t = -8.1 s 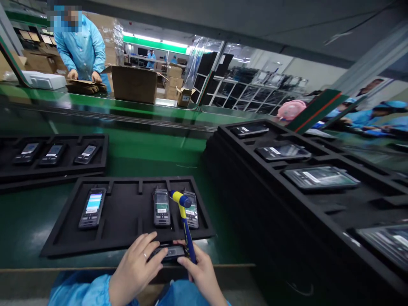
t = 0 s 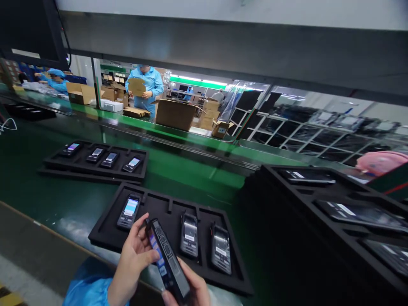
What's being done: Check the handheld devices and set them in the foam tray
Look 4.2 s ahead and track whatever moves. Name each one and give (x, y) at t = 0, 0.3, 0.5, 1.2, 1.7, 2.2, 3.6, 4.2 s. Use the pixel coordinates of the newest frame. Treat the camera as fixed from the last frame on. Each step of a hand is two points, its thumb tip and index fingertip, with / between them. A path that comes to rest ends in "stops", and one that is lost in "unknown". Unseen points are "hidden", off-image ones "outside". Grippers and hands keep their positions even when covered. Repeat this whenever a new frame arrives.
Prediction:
black handheld device: (167, 259) (162, 249) (159, 224) (158, 218) stops
black handheld device: (189, 234) (189, 234) (189, 234) (183, 240) (156, 263) (155, 267) (165, 262) (168, 263)
left hand: (159, 249)/(147, 214) (159, 234)/(148, 207) (161, 217)/(152, 196) (164, 230)/(162, 216) (152, 237)/(153, 223) (146, 241)/(146, 224) (170, 275)/(160, 228) (169, 278)/(162, 230)

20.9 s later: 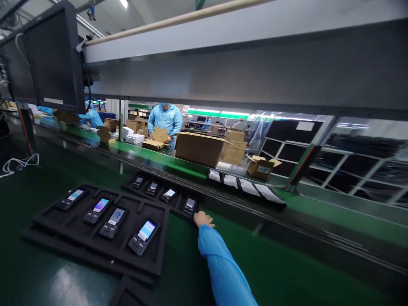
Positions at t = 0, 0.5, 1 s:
black foam tray with devices: hidden (196, 206) (246, 231)

